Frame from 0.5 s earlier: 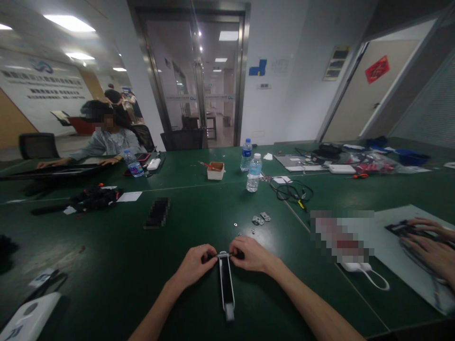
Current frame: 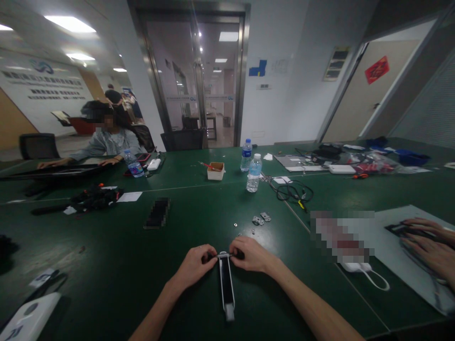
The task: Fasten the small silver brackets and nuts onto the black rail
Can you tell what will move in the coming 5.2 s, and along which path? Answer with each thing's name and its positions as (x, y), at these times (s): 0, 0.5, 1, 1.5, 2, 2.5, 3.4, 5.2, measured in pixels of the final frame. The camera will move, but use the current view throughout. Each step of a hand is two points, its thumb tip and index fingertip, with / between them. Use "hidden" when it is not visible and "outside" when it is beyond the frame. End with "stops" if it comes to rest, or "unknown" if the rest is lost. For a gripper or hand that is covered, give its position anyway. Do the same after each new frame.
right hand: (234, 259)/(232, 256) (234, 258)/(232, 256) (234, 258)/(232, 256) (234, 259)/(232, 256) (234, 258)/(232, 256) (252, 227)/(250, 224) (261, 223)/(261, 223) (242, 207)/(244, 202)

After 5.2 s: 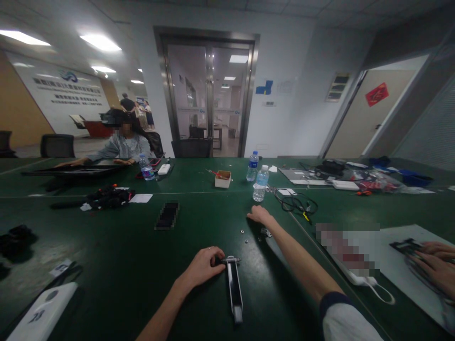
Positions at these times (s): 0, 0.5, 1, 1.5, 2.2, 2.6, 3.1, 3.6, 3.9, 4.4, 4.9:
right hand: (249, 215)/(251, 211) (242, 241)/(242, 243) (240, 250)/(239, 249) (233, 260)/(231, 259) (241, 256)/(238, 257) (248, 260)/(245, 261) stops

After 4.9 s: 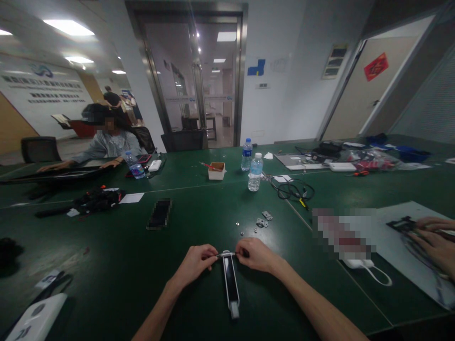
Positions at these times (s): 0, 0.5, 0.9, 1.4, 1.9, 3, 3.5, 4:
small silver bracket: (262, 223) (262, 223) (262, 223) (262, 223) (262, 223) (262, 223) (261, 223) (219, 253)
left hand: (218, 258)/(219, 258) (217, 258)/(218, 258) (219, 258)/(220, 257) (220, 258)/(222, 256) (220, 258)/(222, 256) (220, 257)/(222, 256) (218, 256)/(219, 249) (217, 248)/(219, 243)
right hand: (241, 256)/(238, 257) (240, 256)/(237, 257) (240, 255)/(237, 257) (240, 256)/(236, 255) (237, 257)/(234, 255) (236, 257)/(233, 255) (263, 224)/(260, 222) (230, 250)/(224, 252)

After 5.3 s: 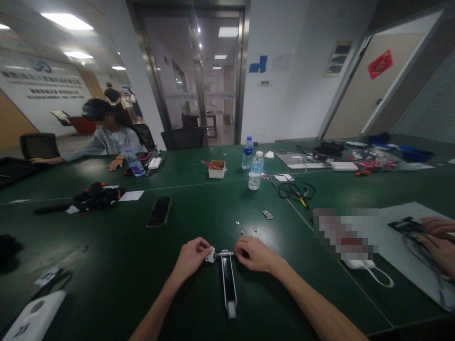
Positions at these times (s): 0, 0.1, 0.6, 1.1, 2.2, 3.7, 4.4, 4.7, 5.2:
small silver bracket: (267, 214) (267, 214) (267, 214) (266, 216) (238, 254) (240, 248) stops
left hand: (210, 249)/(211, 249) (211, 249)/(212, 251) (214, 252)/(215, 253) (214, 259)/(216, 256) (215, 258)/(217, 257) (218, 255)/(221, 250) stops
right hand: (239, 254)/(239, 258) (239, 254)/(239, 258) (250, 228)/(251, 226) (264, 218)/(265, 213) (247, 256)/(239, 260) (258, 230)/(255, 231) (241, 245)/(237, 249) (243, 246)/(238, 249) (242, 250)/(238, 250)

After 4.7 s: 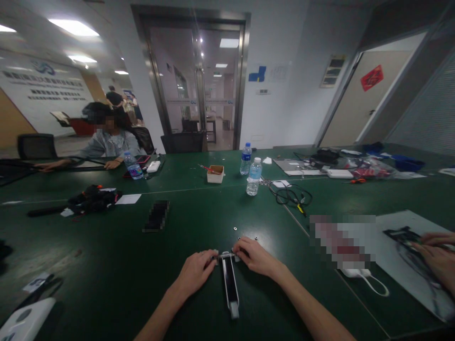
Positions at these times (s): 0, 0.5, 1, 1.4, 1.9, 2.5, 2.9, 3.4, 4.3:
small silver washer: (235, 228) (235, 228) (235, 228) (235, 228) (235, 229) (233, 240) (221, 256) (221, 258) hidden
right hand: (240, 253)/(235, 255) (240, 257)/(235, 256) (240, 257)/(235, 256) (240, 253)/(235, 252) (238, 235)/(235, 230) (235, 240)/(233, 242) (226, 255)/(222, 259) (225, 258)/(223, 259) (239, 256)/(238, 257)

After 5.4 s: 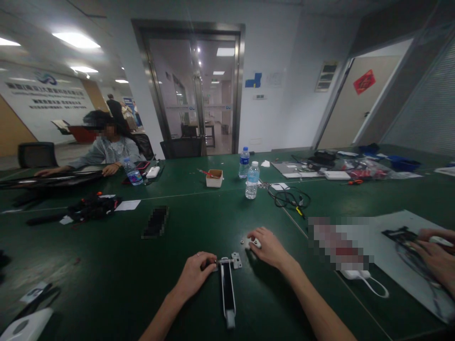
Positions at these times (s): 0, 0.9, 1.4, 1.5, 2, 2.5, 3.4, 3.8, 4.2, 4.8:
small silver nut: (250, 242) (236, 258) (233, 260) (233, 260) (233, 260) (234, 260) (234, 260) hidden hidden hidden
small silver nut: (242, 242) hidden hidden hidden hidden hidden hidden hidden (241, 243) (228, 256)
right hand: (251, 245)/(248, 242) (241, 260)/(238, 259) (239, 262)/(236, 263) (239, 262)/(236, 263) (238, 260)/(235, 261) (238, 262)/(235, 260) (239, 257)/(236, 262) (243, 252)/(236, 251) (246, 247)/(240, 243) (231, 254)/(229, 260)

